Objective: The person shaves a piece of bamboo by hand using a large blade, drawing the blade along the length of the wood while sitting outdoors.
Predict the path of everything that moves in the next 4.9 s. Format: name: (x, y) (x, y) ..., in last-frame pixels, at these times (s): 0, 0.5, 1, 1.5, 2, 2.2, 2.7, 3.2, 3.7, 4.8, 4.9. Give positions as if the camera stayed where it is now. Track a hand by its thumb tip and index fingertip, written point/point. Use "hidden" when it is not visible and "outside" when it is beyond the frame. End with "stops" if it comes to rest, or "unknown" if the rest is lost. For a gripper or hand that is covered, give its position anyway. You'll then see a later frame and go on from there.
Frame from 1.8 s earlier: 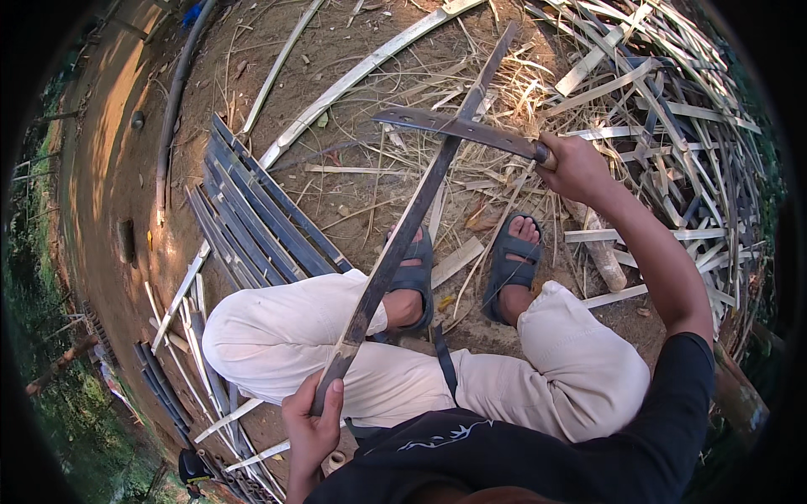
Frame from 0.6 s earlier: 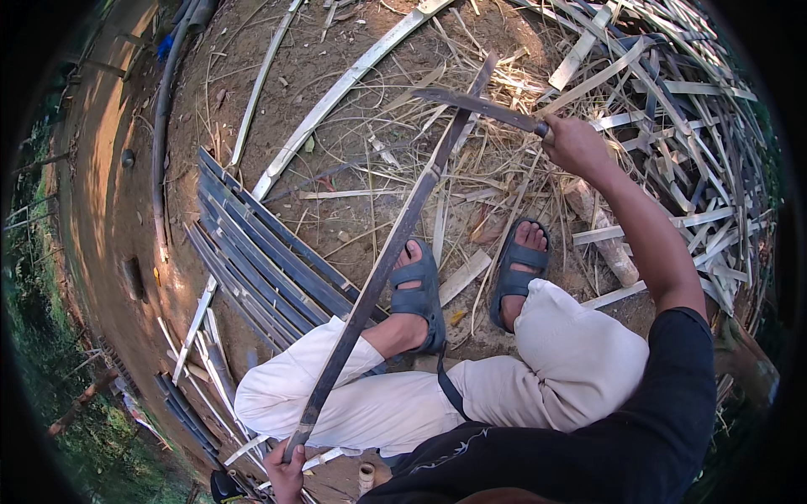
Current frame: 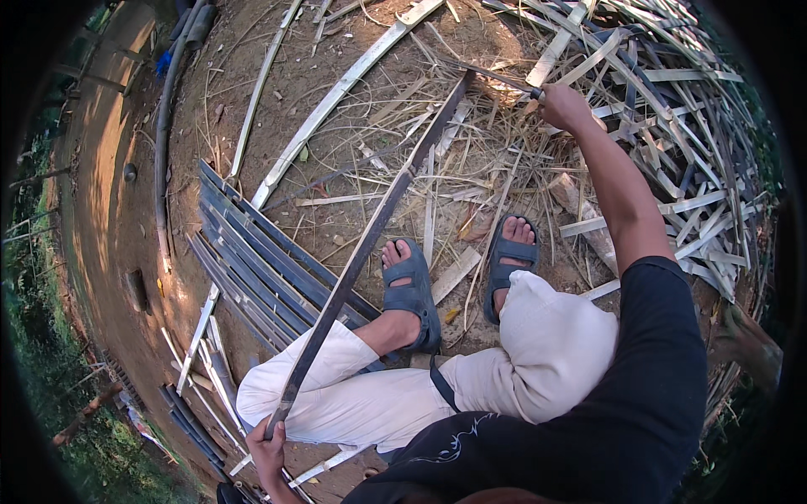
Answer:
machete with wooden handle: (511, 82) (432, 221) (433, 255) (496, 155) (492, 162) (468, 213) (452, 217) (439, 231) (482, 179) (509, 85) (497, 95)
narrow dark-backed bamboo slat: (373, 232) (386, 261) (392, 286) (407, 263) (412, 249) (404, 258) (395, 247) (410, 252) (429, 244) (415, 238) (411, 241)
left hand: (282, 422)/(280, 416) (321, 423)/(318, 414) (337, 433)/(329, 427) (335, 434)/(328, 423) (333, 427)/(327, 421) (333, 430)/(326, 424) (329, 411)/(325, 422) (362, 412)/(357, 426) (382, 420)/(378, 433) (353, 436)/(347, 443) (352, 436)/(346, 444)
right hand: (543, 107)/(549, 101) (488, 241)/(488, 221) (504, 262)/(496, 239) (551, 186)/(553, 172) (539, 201)/(541, 186) (525, 212)/(527, 198) (504, 237)/(505, 214) (497, 258)/(491, 230) (525, 216)/(531, 196) (540, 124)/(542, 112) (532, 129)/(534, 117)

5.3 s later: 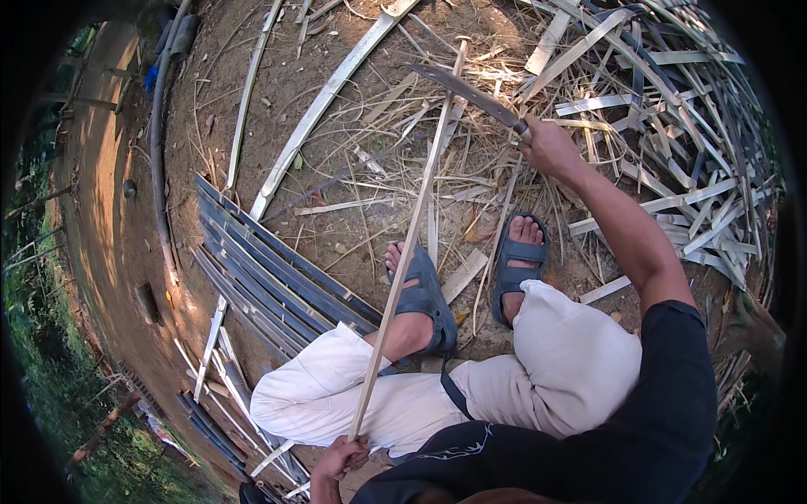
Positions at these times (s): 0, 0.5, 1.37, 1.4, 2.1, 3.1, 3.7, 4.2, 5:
machete with wooden handle: (489, 105) (446, 215) (468, 162) (465, 162) (490, 114) (487, 102) (507, 107) (527, 133) hidden
narrow dark-backed bamboo slat: (415, 229) (413, 243) (408, 242) (407, 239) (408, 230) (407, 226) (386, 241) (198, 333) (258, 367)
left hand: (365, 445)/(361, 448) (368, 442)/(367, 446) (367, 438)/(367, 442) (366, 436)/(368, 439) (362, 435)/(347, 444) (362, 436)/(349, 442) (335, 432)/(340, 449) (265, 430)/(268, 435) (334, 393)/(335, 401)
right hand: (524, 144)/(530, 132) (509, 225)/(505, 209) (521, 186)/(520, 170) (521, 184)/(520, 168) (538, 137)/(537, 127) (528, 128)/(528, 117) (533, 150)/(545, 137) (555, 172)/(563, 151) (566, 188)/(571, 173)

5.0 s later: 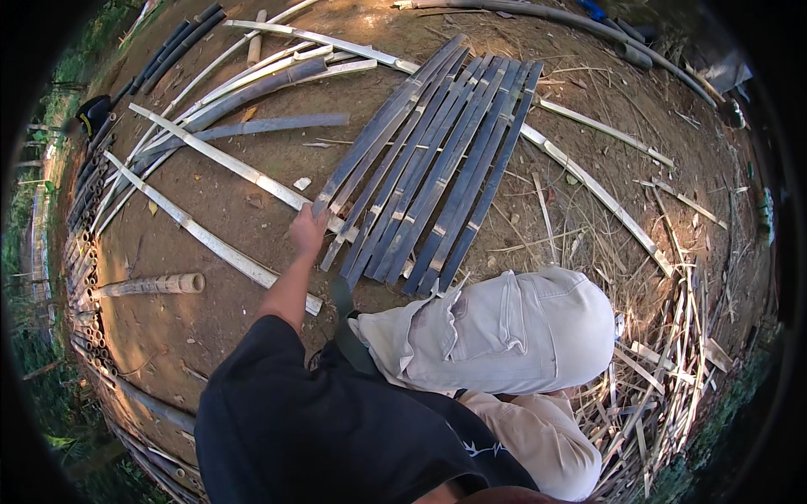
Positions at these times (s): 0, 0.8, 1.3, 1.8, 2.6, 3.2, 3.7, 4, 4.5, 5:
thin pale bamboo strip: (550, 436) (550, 436) (550, 436) (550, 436) (521, 494) (497, 498) (493, 496) (498, 502) stops
left hand: (325, 208)/(312, 211) (298, 213)/(284, 200) (565, 266)/(587, 223) (655, 319)/(671, 294) (619, 381)/(635, 366) (624, 374)/(637, 358) (625, 383)/(638, 368) (623, 376)/(635, 364) (619, 379)/(633, 367) (620, 382)/(637, 369)
right hand: (555, 381)/(564, 382) (535, 400)/(540, 401) (530, 440)/(531, 441) (480, 442)/(475, 441) (481, 456)/(482, 448) (465, 463)/(459, 455) (465, 463)/(457, 458) (518, 452)/(511, 456) (534, 431)/(524, 435) (529, 480)/(523, 478)

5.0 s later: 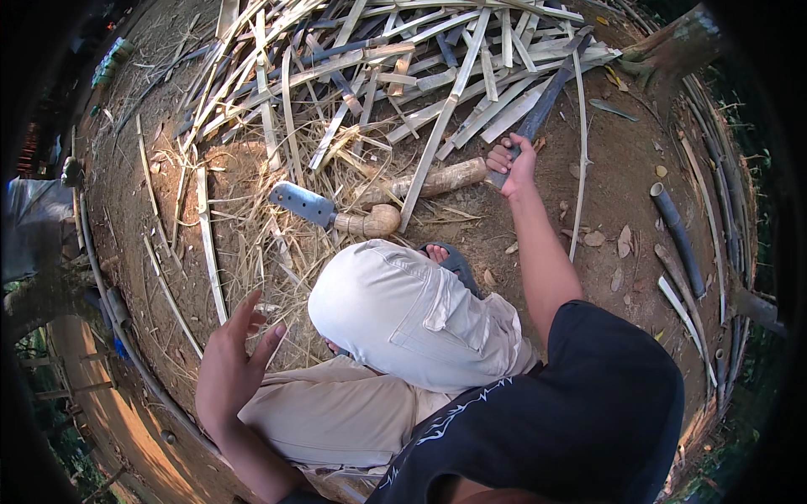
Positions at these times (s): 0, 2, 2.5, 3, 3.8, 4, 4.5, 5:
machete with wooden handle: (324, 214) (334, 195) (320, 203) (288, 188) (157, 288) (118, 284) (175, 279) (250, 271)
wide dark-backed bamboo slat: (542, 108) outside outside hidden hidden hidden hidden hidden
right hand: (510, 135)/(512, 149) (365, 227)/(361, 203) (348, 255)/(339, 224) (313, 253)/(315, 247) (310, 353)/(315, 338) (295, 364)/(295, 347) (286, 319)/(282, 301) (278, 340)/(295, 340)

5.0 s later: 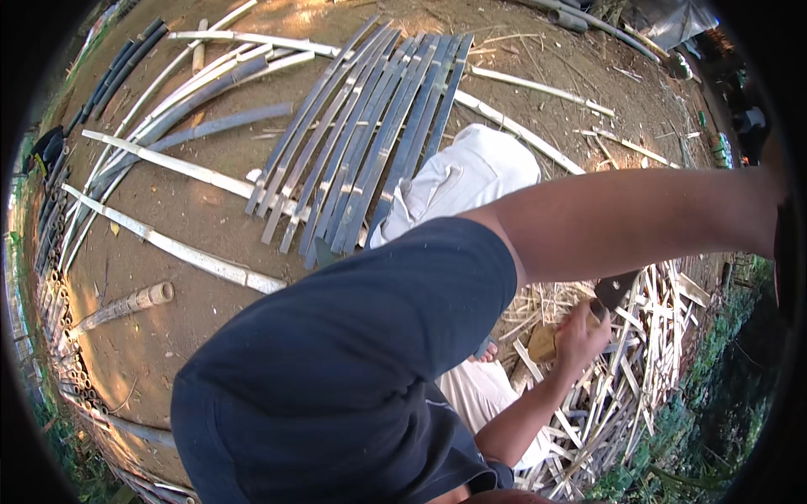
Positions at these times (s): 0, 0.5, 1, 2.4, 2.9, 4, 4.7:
machete with wooden handle: (612, 292) (650, 290) (575, 268) (531, 262) (486, 237) (540, 262) (542, 266)
wide dark-backed bamboo slat: hidden (710, 246) hidden (546, 224) (529, 231) (538, 206) (533, 186)
left hand: (746, 286)/(723, 288) (736, 235)/(709, 247) unknown
right hand: (590, 299)/(580, 308) (599, 293)/(599, 300) (538, 290)/(545, 293) (501, 301)/(513, 302) (497, 302)/(515, 297) (515, 288)/(524, 287) (521, 289)/(528, 288)

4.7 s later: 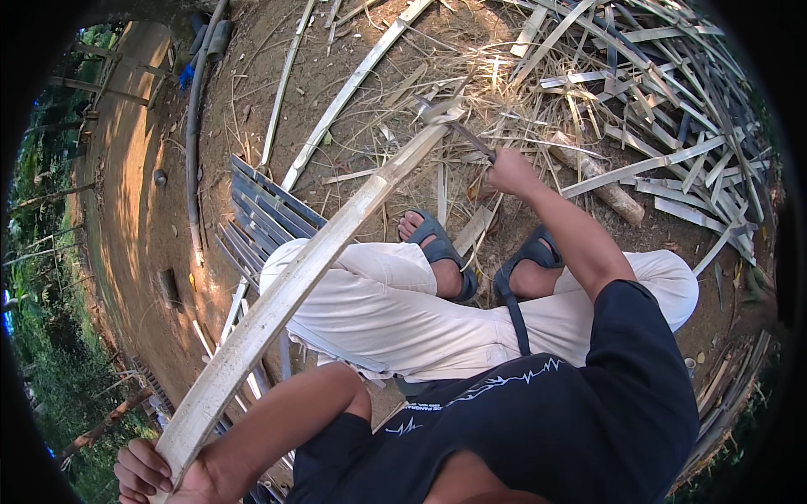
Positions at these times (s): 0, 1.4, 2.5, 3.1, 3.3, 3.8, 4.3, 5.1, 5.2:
machete with wooden handle: (472, 139) (497, 169) (457, 143) (379, 280) (449, 194) (419, 224) (479, 141) (468, 149) (483, 129)
wide dark-backed bamboo slat: (309, 267) (210, 117) (180, 154) (316, 330) (330, 318) (324, 304) (336, 288) (336, 284) (335, 280)
right hand: (494, 173)/(496, 161) (492, 198)/(495, 204) (466, 200)/(476, 189) (450, 285)/(457, 269) (477, 250)/(485, 234) (476, 234)/(482, 217) (497, 187)/(504, 174) (503, 162)/(508, 155) (507, 158)/(512, 151)

